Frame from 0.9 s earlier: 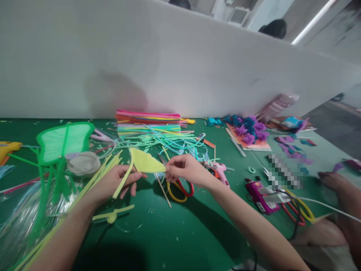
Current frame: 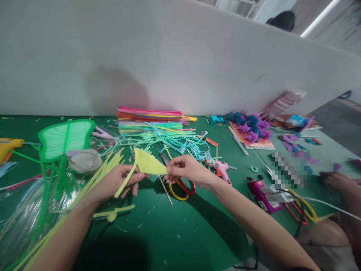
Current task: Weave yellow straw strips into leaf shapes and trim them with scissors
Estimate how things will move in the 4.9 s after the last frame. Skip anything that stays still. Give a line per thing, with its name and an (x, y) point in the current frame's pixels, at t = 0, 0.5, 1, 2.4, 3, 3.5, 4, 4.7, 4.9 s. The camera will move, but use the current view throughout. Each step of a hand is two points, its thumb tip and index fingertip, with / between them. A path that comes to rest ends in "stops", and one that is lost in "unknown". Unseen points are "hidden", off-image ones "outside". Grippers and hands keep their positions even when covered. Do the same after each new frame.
yellow woven leaf on a dark green stem: (148, 163) (148, 163) (149, 165) (150, 166) (156, 172) (147, 170) (145, 174) (144, 171) (144, 171)
short yellow strip: (115, 212) (115, 212) (115, 213) (115, 213) (112, 220) (100, 152) (88, 166) (82, 174) (83, 176)
left hand: (145, 174)/(147, 179) (145, 175)/(147, 179) (146, 178)/(147, 181) (147, 178)/(148, 182) (150, 179)/(153, 188) (139, 168)/(146, 152) (147, 166)/(147, 156) (144, 162)/(145, 149) (145, 163)/(144, 149)
right hand: (165, 170)/(167, 173) (165, 171)/(165, 173) (164, 173)/(166, 172) (165, 170)/(164, 172) (158, 165)/(156, 166) (155, 167)/(155, 166) (172, 176)/(172, 170) (171, 197)/(179, 173) (168, 192)/(176, 173)

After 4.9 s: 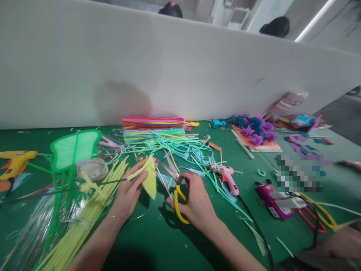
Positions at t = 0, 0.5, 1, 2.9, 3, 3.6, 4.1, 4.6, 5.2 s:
yellow woven leaf on a dark green stem: (149, 178) (151, 182) (153, 181) (147, 184) (147, 190) (150, 196) (150, 196) (150, 196) (156, 172)
scissors with red and yellow handles: (179, 184) (172, 185) (174, 175) (178, 194) (180, 201) stops
short yellow strip: (92, 185) (93, 185) (95, 189) (89, 175) (92, 174) (99, 172) (99, 173) (100, 173) (132, 134)
left hand: (150, 171)/(148, 157) (150, 174)/(147, 156) (153, 173)/(148, 157) (149, 177)/(150, 165) (150, 182)/(152, 171) (157, 188)/(158, 181) (156, 190)/(159, 183) (156, 190)/(159, 183) (128, 158)/(148, 166)
right hand: (173, 199)/(180, 180) (176, 191)/(175, 177) (173, 182)/(175, 169) (182, 197)/(185, 191) unknown

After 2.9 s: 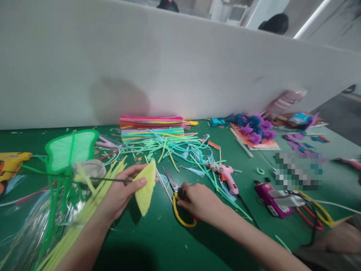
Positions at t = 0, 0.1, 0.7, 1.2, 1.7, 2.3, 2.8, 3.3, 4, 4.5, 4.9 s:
yellow woven leaf on a dark green stem: (146, 187) (146, 193) (150, 199) (149, 199) (149, 199) (156, 174) (152, 171) (149, 175) (151, 171) (148, 176) (148, 177)
short yellow strip: (86, 178) (89, 177) (95, 175) (95, 176) (96, 176) (130, 135) (139, 129) (142, 132) (153, 213) (142, 227) (142, 227)
yellow strip offcut: (173, 162) (173, 162) (173, 162) (173, 162) (173, 162) (173, 162) (173, 162) (173, 162) (169, 156) (167, 153) (171, 162)
left hand: (148, 179)/(149, 167) (149, 184)/(151, 172) (156, 191)/(157, 183) (155, 192)/(158, 185) (156, 192)/(158, 185) (126, 159)/(147, 168) (149, 177)/(152, 170) (140, 179)/(146, 173) (134, 168)/(139, 165) (133, 170)/(137, 167) (132, 170)/(137, 169)

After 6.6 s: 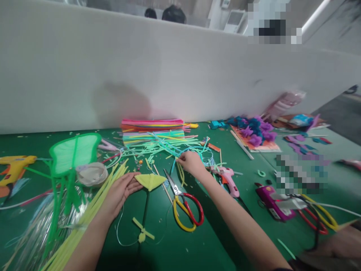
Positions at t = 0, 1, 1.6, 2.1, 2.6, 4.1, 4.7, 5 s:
yellow woven leaf on a dark green stem: (150, 181) (152, 182) (152, 182) (152, 182) (154, 182) (152, 176) (151, 172) (156, 169)
short yellow strip: (144, 229) (144, 229) (144, 229) (144, 229) (144, 229) (144, 229) (142, 218) (143, 209)
left hand: (136, 174)/(140, 173) (139, 177)/(141, 175) (138, 176)/(140, 174) (138, 176)/(141, 174) (138, 176)/(140, 173) (106, 190)/(129, 193) (139, 208)/(140, 210) (136, 201)/(137, 201)
right hand: (177, 160)/(179, 163) (190, 188)/(192, 183) (183, 206)/(181, 201) (232, 194)/(234, 185) (235, 198)/(237, 190) (147, 203)/(154, 195) (147, 211)/(148, 208) (151, 212)/(148, 215)

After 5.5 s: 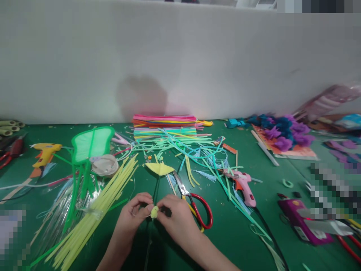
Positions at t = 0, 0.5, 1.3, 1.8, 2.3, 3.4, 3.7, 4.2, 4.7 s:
short yellow strip: (155, 211) (153, 202) (151, 208) (151, 207) (158, 209) (162, 221) (192, 174) stops
left hand: (153, 204)/(151, 204) (154, 211)/(154, 216) (150, 210)/(152, 206) (125, 201)/(125, 193) (153, 202)/(152, 206) (143, 226)/(150, 220) (114, 189)/(117, 185) (123, 190)/(122, 187) (122, 184)/(120, 188)
right hand: (157, 212)/(154, 214) (153, 210)/(152, 204) (160, 211)/(156, 218) (165, 201)/(157, 204) (163, 202)/(160, 202) (176, 226)/(178, 227) (198, 177)/(198, 184) (211, 173)/(208, 178) (200, 184)/(197, 184)

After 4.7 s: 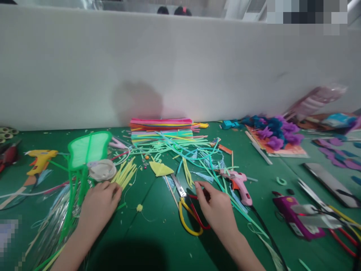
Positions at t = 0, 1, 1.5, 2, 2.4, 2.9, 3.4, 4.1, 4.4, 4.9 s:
yellow woven leaf on a dark green stem: (161, 169) (161, 169) (161, 169) (161, 169) (162, 168) (156, 157) (153, 159) (147, 180) (145, 176) (153, 186)
long yellow strip: hidden (176, 202) (200, 205) (244, 255) (248, 265) (235, 237) (224, 211) (218, 211) (207, 201) (197, 200)
left hand: (120, 188)/(118, 192) (141, 226)/(144, 224) (107, 259)/(108, 253) (118, 267)/(118, 252) (144, 216)/(140, 206) (144, 191)/(144, 192) (150, 208)/(148, 187) (147, 204)/(147, 196) (144, 198)/(142, 188) (133, 194)/(136, 188)
right hand: (197, 185)/(194, 185) (180, 195)/(169, 202) (227, 197)/(215, 198) (230, 244)/(232, 244) (238, 257)/(226, 239) (251, 253)/(236, 231) (254, 212)/(236, 209) (203, 204)/(207, 200) (203, 196)/(192, 193) (190, 197)/(184, 197)

